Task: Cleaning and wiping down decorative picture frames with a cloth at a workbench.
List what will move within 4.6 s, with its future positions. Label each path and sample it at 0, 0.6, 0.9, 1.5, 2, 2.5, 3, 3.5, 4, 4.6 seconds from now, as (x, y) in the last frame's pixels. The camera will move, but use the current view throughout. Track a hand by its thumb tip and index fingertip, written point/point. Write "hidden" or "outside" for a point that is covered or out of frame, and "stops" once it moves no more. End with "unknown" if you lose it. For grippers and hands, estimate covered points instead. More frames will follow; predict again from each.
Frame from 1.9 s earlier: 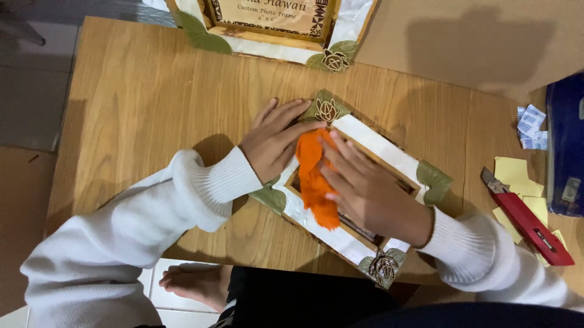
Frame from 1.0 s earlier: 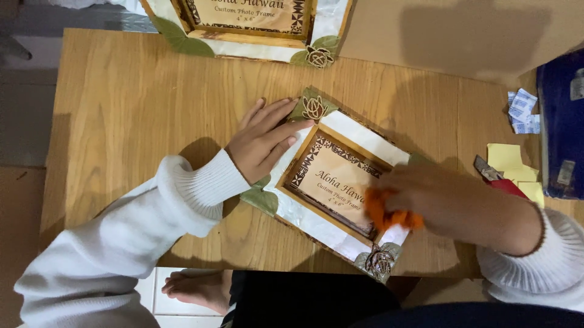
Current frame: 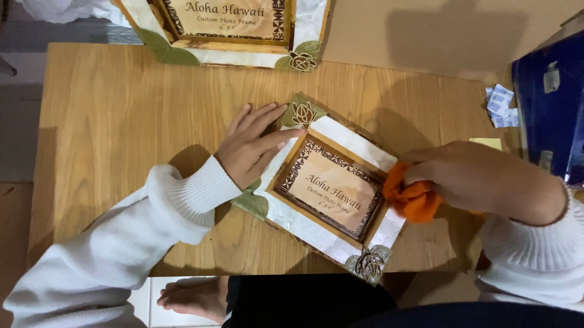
orange cloth: (411, 194) (362, 259) (303, 161) (281, 225) (367, 255) (414, 181) (329, 136) (400, 169) (416, 165) (326, 118)
right hand: (440, 186)/(406, 193) (367, 252)/(363, 256) (324, 175)/(301, 162) (312, 221)/(279, 233) (380, 254)/(383, 265) (433, 181)/(418, 187) (354, 149)/(320, 145) (439, 162)/(403, 176) (452, 164)/(417, 170) (322, 158)/(315, 112)

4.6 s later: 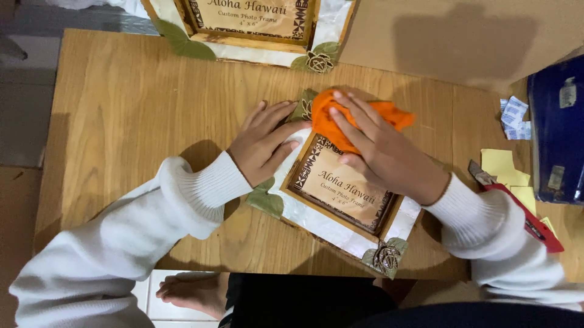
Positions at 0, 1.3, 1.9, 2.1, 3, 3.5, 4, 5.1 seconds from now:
orange cloth: (342, 118) (352, 120) (345, 108) (345, 110) (316, 110) (306, 145) (278, 212) (371, 109)
left hand: (293, 142)/(308, 123) (295, 143)/(309, 124) (294, 143)/(309, 125) (295, 143)/(309, 125) (278, 120)/(287, 88) (266, 115)/(279, 85) (286, 131)/(291, 94) (298, 167)/(292, 99)
right hand: (336, 158)/(332, 112) (368, 125)/(347, 120) (360, 126)/(333, 119) (365, 128)/(339, 126) (323, 135)/(311, 105) (292, 184)/(268, 171) (308, 252)/(282, 269) (371, 108)/(378, 102)

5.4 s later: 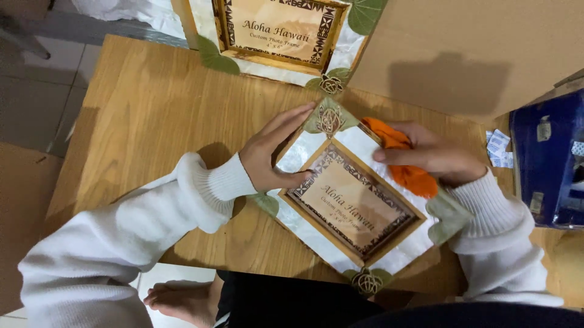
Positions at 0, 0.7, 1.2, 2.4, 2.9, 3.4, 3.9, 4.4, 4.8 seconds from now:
orange cloth: (401, 157) (480, 159) (380, 118) (320, 131) (336, 109) (304, 148) (355, 105) (310, 140) (317, 136)
white photo frame with green leaf corners: (353, 199) (413, 188) (344, 210) (300, 180) stops
left hand: (313, 175)/(312, 110) (329, 267)/(350, 217) (268, 235)/(307, 147) (269, 119)/(272, 106) (267, 118)/(272, 110) (267, 121)/(272, 112) (265, 117)/(270, 112) stops
right hand: (372, 154)/(369, 152) (469, 135)/(449, 124) (381, 154)/(380, 124) (342, 152)/(324, 131) (356, 148)/(337, 111) (337, 173)/(307, 154) (374, 126)/(361, 108) (338, 167)/(310, 152) (340, 167)/(316, 148)

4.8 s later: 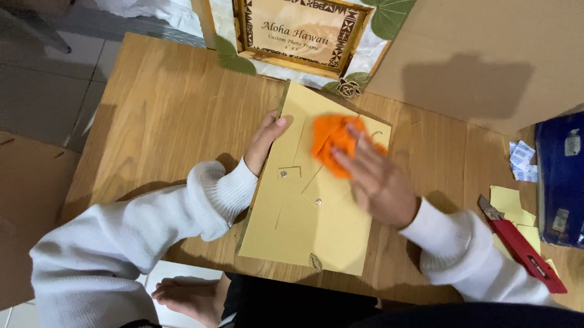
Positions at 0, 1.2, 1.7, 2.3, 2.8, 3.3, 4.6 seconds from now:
orange cloth: (336, 142) (256, 218) (340, 111) (337, 231) (338, 239) (373, 177) (322, 240)
left hand: (280, 119)/(286, 112) (273, 118)/(295, 129) (278, 124)/(287, 119) (278, 114)/(287, 112) (281, 116)/(291, 112) stops
right hand: (357, 175)/(334, 155) (274, 241)/(256, 227) (343, 144)/(339, 118) (358, 249)/(360, 240) (356, 246)/(347, 240) (375, 197)/(382, 195) (338, 275)/(320, 254)

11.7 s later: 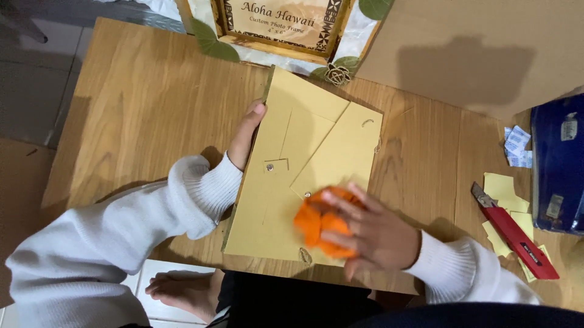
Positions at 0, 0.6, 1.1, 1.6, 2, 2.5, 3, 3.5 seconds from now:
orange cloth: (327, 221) (333, 243) (353, 227) (376, 163) (365, 173) (363, 183) (390, 148) (355, 199)
white photo frame with green leaf corners: (303, 171) (304, 168) (303, 171) (312, 178) (326, 204) (342, 214) (345, 216) (346, 220)
left hand: (262, 106)/(277, 103) (263, 103)/(276, 100) (265, 104)/(274, 104) (269, 113)/(274, 111) (286, 139)/(289, 124) (305, 163)/(315, 137) (312, 175)/(328, 134) (313, 194)/(329, 147)
right hand: (345, 281)/(319, 233) (345, 276)/(348, 262) (346, 261)/(358, 243) (375, 183)/(371, 150) (365, 209)/(360, 167) (362, 230)/(354, 186) (389, 185)/(382, 148) (358, 248)/(346, 204)

